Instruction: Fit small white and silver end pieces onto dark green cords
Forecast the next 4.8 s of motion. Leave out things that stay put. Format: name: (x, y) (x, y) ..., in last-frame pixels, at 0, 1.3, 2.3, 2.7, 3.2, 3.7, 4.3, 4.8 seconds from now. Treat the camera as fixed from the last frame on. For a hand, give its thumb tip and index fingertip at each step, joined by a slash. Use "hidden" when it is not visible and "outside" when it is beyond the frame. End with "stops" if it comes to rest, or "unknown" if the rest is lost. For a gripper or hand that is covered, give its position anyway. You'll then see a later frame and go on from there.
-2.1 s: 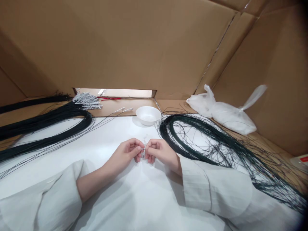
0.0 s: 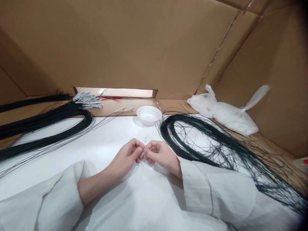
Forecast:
dark green cord: (145, 151) (143, 150) (149, 139) (153, 140) (153, 140) (149, 146) stops
left hand: (144, 147)/(144, 150) (141, 149)/(144, 140) (137, 140)/(141, 140) (141, 144)/(146, 141) (145, 143)/(149, 146) (145, 144)/(147, 144) (147, 144)/(149, 144) (149, 145)/(151, 145)
right hand: (146, 154)/(147, 154) (143, 150)/(145, 153) (150, 141)/(152, 143) (154, 141)/(155, 144) (155, 143)/(155, 145) (151, 148)/(151, 148) (153, 149)/(152, 151) (152, 149)/(153, 152)

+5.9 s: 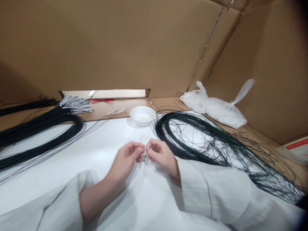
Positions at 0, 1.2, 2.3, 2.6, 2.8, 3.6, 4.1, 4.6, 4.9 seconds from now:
dark green cord: (145, 149) (145, 150) (143, 150) (142, 151) (142, 153) (148, 141) (145, 145) stops
left hand: (145, 148)/(145, 148) (144, 149)/(145, 149) (141, 149)/(145, 150) (141, 151)/(141, 145) (141, 152)/(141, 146) (140, 143)/(140, 143) (139, 142)/(140, 144) (140, 141)/(141, 143) (141, 143)/(141, 147)
right hand: (147, 151)/(148, 154) (146, 151)/(147, 155) (143, 150)/(145, 155) (142, 153)/(142, 152) (144, 155)/(143, 156) (149, 143)/(150, 146) (147, 146)/(148, 150) (147, 146)/(148, 150) (148, 149)/(149, 151)

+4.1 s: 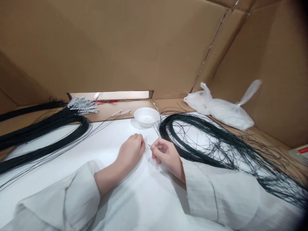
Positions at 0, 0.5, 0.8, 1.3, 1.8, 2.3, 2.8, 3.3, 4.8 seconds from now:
left hand: (143, 143)/(144, 145) (145, 142)/(145, 144) (146, 144)/(146, 147) (151, 144)/(153, 145) (151, 145)/(155, 145) (152, 144)/(154, 144) (151, 145)/(154, 146) (152, 145)/(154, 146) (151, 145)/(151, 145)

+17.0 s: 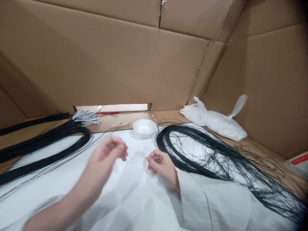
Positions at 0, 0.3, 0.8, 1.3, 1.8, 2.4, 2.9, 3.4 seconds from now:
dark green cord: (147, 158) (143, 162) (144, 165) stops
left hand: (129, 149)/(128, 152) (140, 162)/(139, 164) (143, 164)/(143, 166) (143, 165)/(144, 165) (144, 165)/(144, 166) (143, 166)/(144, 167) (141, 167)/(144, 169) (140, 168)/(143, 166)
right hand: (148, 160)/(148, 162) (145, 165)/(145, 165) (146, 168)/(145, 168) (146, 169)/(146, 170) (146, 169)/(146, 170) (144, 169)/(144, 170) (146, 171)/(146, 172) (143, 168)/(145, 171)

